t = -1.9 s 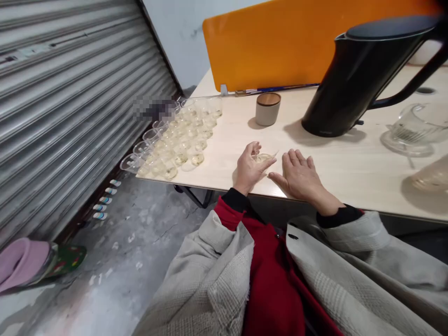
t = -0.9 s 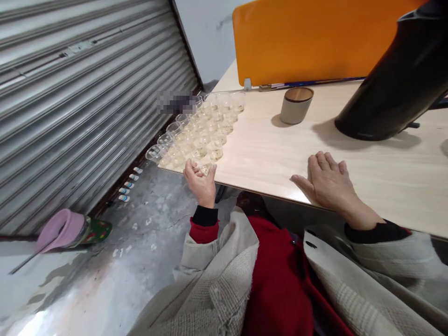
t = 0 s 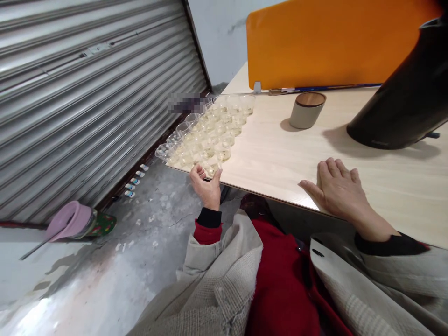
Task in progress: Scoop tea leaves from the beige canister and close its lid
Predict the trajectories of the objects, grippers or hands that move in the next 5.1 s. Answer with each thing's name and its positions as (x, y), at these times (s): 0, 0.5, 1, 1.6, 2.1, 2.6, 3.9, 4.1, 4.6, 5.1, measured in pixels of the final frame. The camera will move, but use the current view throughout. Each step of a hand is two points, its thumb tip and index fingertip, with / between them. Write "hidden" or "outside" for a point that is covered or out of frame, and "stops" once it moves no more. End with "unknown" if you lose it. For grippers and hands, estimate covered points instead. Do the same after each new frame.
clear plastic cup: hidden hidden hidden hidden hidden outside (303, 140) (301, 141) (305, 138) (305, 138)
round wooden lid: (310, 99) (310, 99) (310, 99) (310, 99) (310, 99) (310, 99) (310, 99) (310, 99) (310, 99) (315, 91)
left hand: (219, 170)/(200, 165) (216, 170)/(200, 167) (215, 169)/(202, 167) (283, 180)/(282, 174) (287, 170)/(283, 170) (288, 171)/(283, 172) (289, 173)/(286, 177) stops
right hand: (302, 180)/(315, 170) (302, 180)/(316, 170) (303, 179)/(316, 170) (334, 182)/(334, 164) outside outside (309, 139)/(302, 143) (300, 142)/(299, 138) (309, 101)/(324, 87) (305, 96)/(323, 79)

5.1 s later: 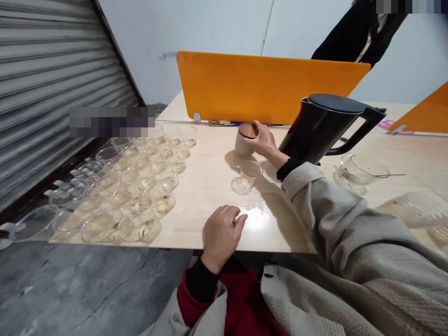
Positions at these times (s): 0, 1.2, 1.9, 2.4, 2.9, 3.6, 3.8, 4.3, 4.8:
beige canister: (245, 143) (259, 212) (262, 212) (259, 211) (259, 210) (258, 210) (259, 210) (260, 211) (264, 217)
round wooden lid: (248, 131) (263, 204) (303, 184) (297, 201) stops
long golden spoon: (382, 175) (382, 175) (382, 175) (382, 175) (382, 175) (383, 171) (389, 166) (414, 159) (313, 208)
left hand: (242, 215)/(240, 221) (276, 228)/(256, 188) (272, 230)/(254, 194) (272, 226)/(254, 193) (270, 225)/(253, 192) (271, 226)/(252, 192) (270, 225)/(252, 192) (272, 226)/(254, 193) (274, 240)/(255, 198)
right hand: (241, 135)/(251, 121) (251, 222)/(260, 183) (294, 191)/(293, 170) (298, 206)/(304, 184) (439, 176)/(438, 169) (411, 165)/(396, 166) (414, 162)/(399, 161) outside (356, 209)/(345, 210)

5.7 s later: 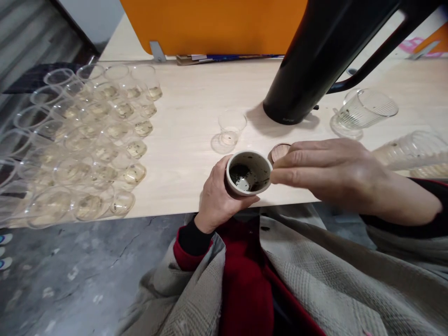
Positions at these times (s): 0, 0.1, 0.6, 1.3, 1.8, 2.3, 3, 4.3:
beige canister: (248, 176) (248, 177) (246, 176) (245, 176) (245, 176) (243, 175) (246, 175) (240, 184)
round wooden lid: (279, 153) (279, 153) (279, 153) (279, 153) (279, 153) (279, 153) (282, 157) (243, 171)
long golden spoon: (263, 179) (263, 172) (273, 151) (252, 119) (371, 70) (386, 90) (404, 115) (404, 115)
right hand: (284, 173)/(270, 185) (283, 158)/(270, 171) (307, 131)/(306, 131) (290, 109)/(273, 115) (440, 67)/(431, 59) unknown

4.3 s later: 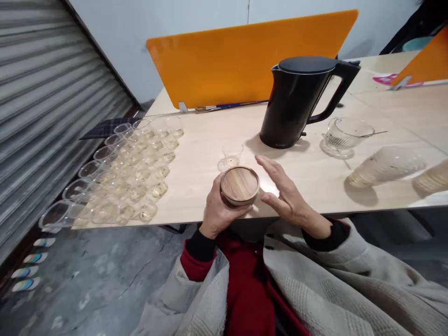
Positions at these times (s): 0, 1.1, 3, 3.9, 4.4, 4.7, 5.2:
beige canister: (239, 195) (238, 121) (229, 130) stops
round wooden lid: (240, 184) (237, 107) (229, 118) stops
black electric kettle: (294, 102) (294, 102) (291, 107) (303, 156) (294, 167) (289, 162) (284, 161)
left hand: (253, 205)/(228, 172) (240, 196)/(237, 188) (237, 195)/(237, 192) (301, 183)/(270, 148) (295, 184)/(273, 164) (284, 177)/(269, 163) (279, 172)/(267, 160)
right hand: (256, 203)/(253, 158) (229, 117)/(241, 93) (349, 63)/(342, 85) (378, 112)/(395, 132) (322, 95)/(353, 114) (298, 96)/(316, 110) (286, 96)/(308, 108)

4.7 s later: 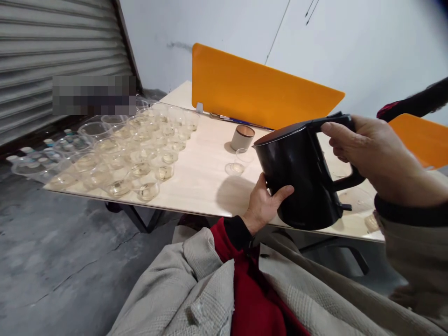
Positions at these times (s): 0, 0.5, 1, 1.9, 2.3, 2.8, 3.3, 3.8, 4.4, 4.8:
clear plastic cup: (241, 161) (241, 161) (241, 161) (241, 161) (241, 161) (241, 161) (241, 161) (239, 163) (238, 176) (239, 176)
black electric kettle: (300, 175) (297, 174) (295, 172) (302, 170) (298, 152) (298, 144) (297, 136) stops
left hand: (294, 186)/(278, 174) (290, 181)/(276, 172) (289, 178)/(276, 171) (298, 182)/(280, 165) (277, 189)/(267, 172) (234, 177)/(230, 169) (231, 178)/(228, 172) (227, 177)/(225, 171) (228, 177)/(224, 169) (233, 181)/(224, 165)
right hand: (322, 129)/(333, 141) (313, 126)/(328, 138) (310, 125)/(322, 134) (343, 127)/(356, 142) (349, 121)/(347, 137) unknown

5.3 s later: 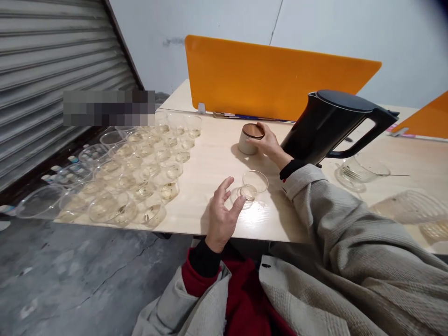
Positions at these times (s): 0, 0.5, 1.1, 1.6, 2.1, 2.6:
right hand: (245, 141)/(254, 120) (253, 145)/(261, 126) (396, 164)/(411, 159) (355, 170)/(358, 161) (389, 167)/(400, 162) unknown

